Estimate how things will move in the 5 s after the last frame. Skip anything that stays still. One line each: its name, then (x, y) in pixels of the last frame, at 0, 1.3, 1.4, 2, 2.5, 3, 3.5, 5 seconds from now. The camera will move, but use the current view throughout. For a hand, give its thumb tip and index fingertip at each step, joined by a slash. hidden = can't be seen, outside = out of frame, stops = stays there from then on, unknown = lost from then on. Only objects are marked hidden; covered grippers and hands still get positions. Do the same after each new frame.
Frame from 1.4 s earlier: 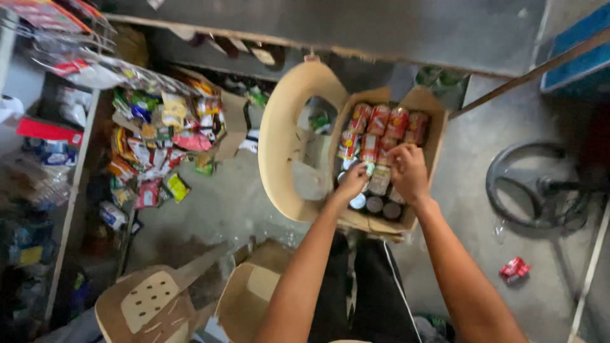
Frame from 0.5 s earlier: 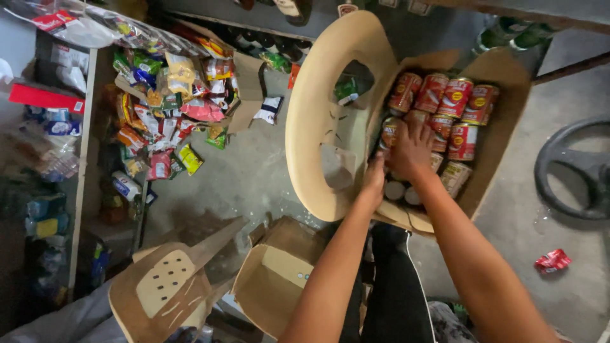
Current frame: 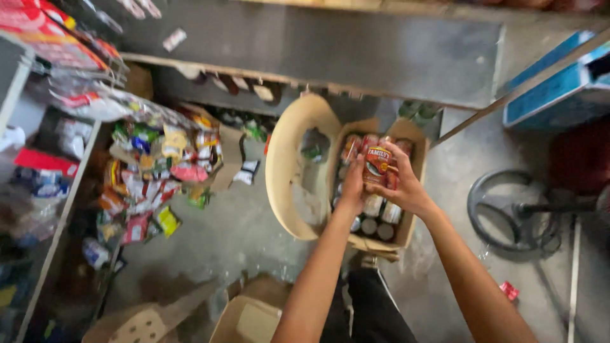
left hand: (359, 153)/(373, 148) outside outside outside outside outside outside (366, 176)/(349, 173)

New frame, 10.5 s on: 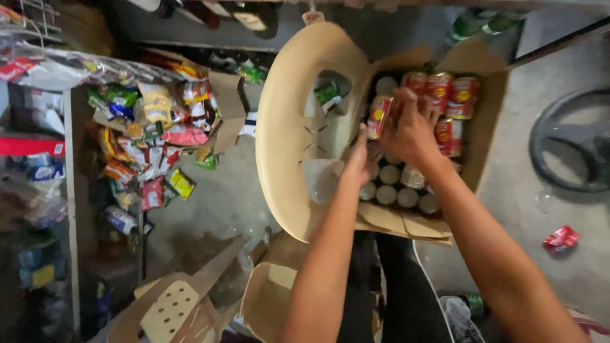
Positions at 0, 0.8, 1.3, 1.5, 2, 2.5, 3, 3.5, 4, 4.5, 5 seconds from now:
red Family's sardine can: (414, 86) (414, 86) (414, 86) (414, 86) (414, 86) (414, 86) (414, 86) (400, 105) (449, 84) hidden hidden
left hand: (363, 125)/(376, 128) outside unknown
right hand: (386, 124)/(406, 86) outside unknown

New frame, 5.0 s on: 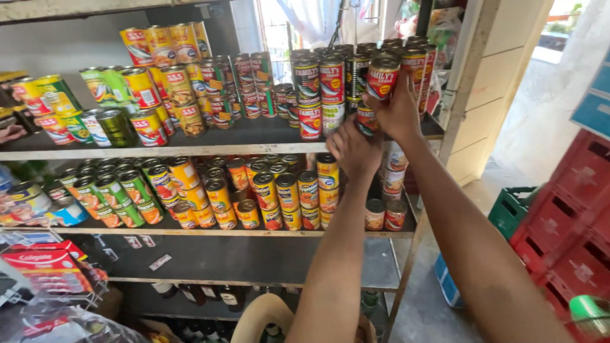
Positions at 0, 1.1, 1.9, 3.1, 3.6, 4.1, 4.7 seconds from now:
red Family's sardine can: (368, 118) (388, 112) (400, 115) hidden hidden hidden (441, 124)
red Family's sardine can: (382, 78) (394, 80) (437, 78) stops
red Family's sardine can: (344, 331) (344, 331) (344, 331) (344, 331) (335, 329) (335, 316) (379, 119)
left hand: (379, 131)/(350, 113) (382, 158)/(366, 128) (378, 171)/(376, 135) outside outside (319, 309)/(338, 308) (402, 136)/(376, 110)
right hand: (364, 96)/(391, 68) (377, 124)/(410, 85) (387, 129)/(408, 119) outside/(348, 331) (331, 338)/(329, 307) (332, 334)/(340, 294) (397, 162)/(409, 133)

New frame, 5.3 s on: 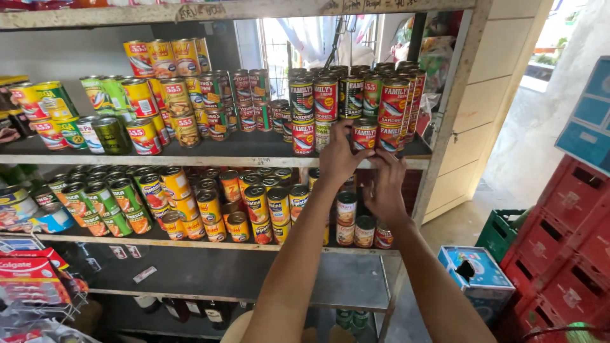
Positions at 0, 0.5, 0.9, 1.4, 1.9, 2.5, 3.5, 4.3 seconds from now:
red Family's sardine can: (364, 136) (363, 152) hidden hidden hidden hidden (372, 126) (371, 125)
red Family's sardine can: outside outside outside outside outside (331, 333) (381, 90) (373, 89)
left hand: (373, 151)/(348, 121) (354, 235)/(352, 201) outside outside outside outside/(318, 330) (383, 137)/(354, 116) (378, 154)/(348, 126)
right hand: (369, 182)/(374, 156) (364, 196)/(370, 175) (355, 322)/(343, 309) outside outside outside/(337, 330) (376, 116)/(387, 72) (389, 160)/(382, 134)

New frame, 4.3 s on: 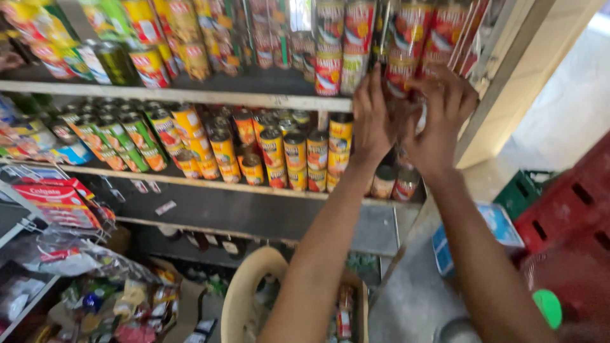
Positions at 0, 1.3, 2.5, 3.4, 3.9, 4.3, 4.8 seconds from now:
white and green label can: hidden outside (292, 54) (292, 61) hidden hidden hidden
white and green label can: (342, 342) (342, 342) (342, 342) (342, 342) (342, 342) (337, 327) (326, 330)
left hand: (404, 104)/(374, 70) outside (309, 76)/(279, 49) (303, 136)/(284, 106) (349, 293)/(344, 277) outside/(323, 333) outside/(318, 341)
right hand: (417, 111)/(413, 80) outside/(341, 335) (317, 122)/(313, 81) (302, 149)/(298, 130) (344, 288)/(340, 275) (331, 338)/(341, 322) outside/(335, 334)

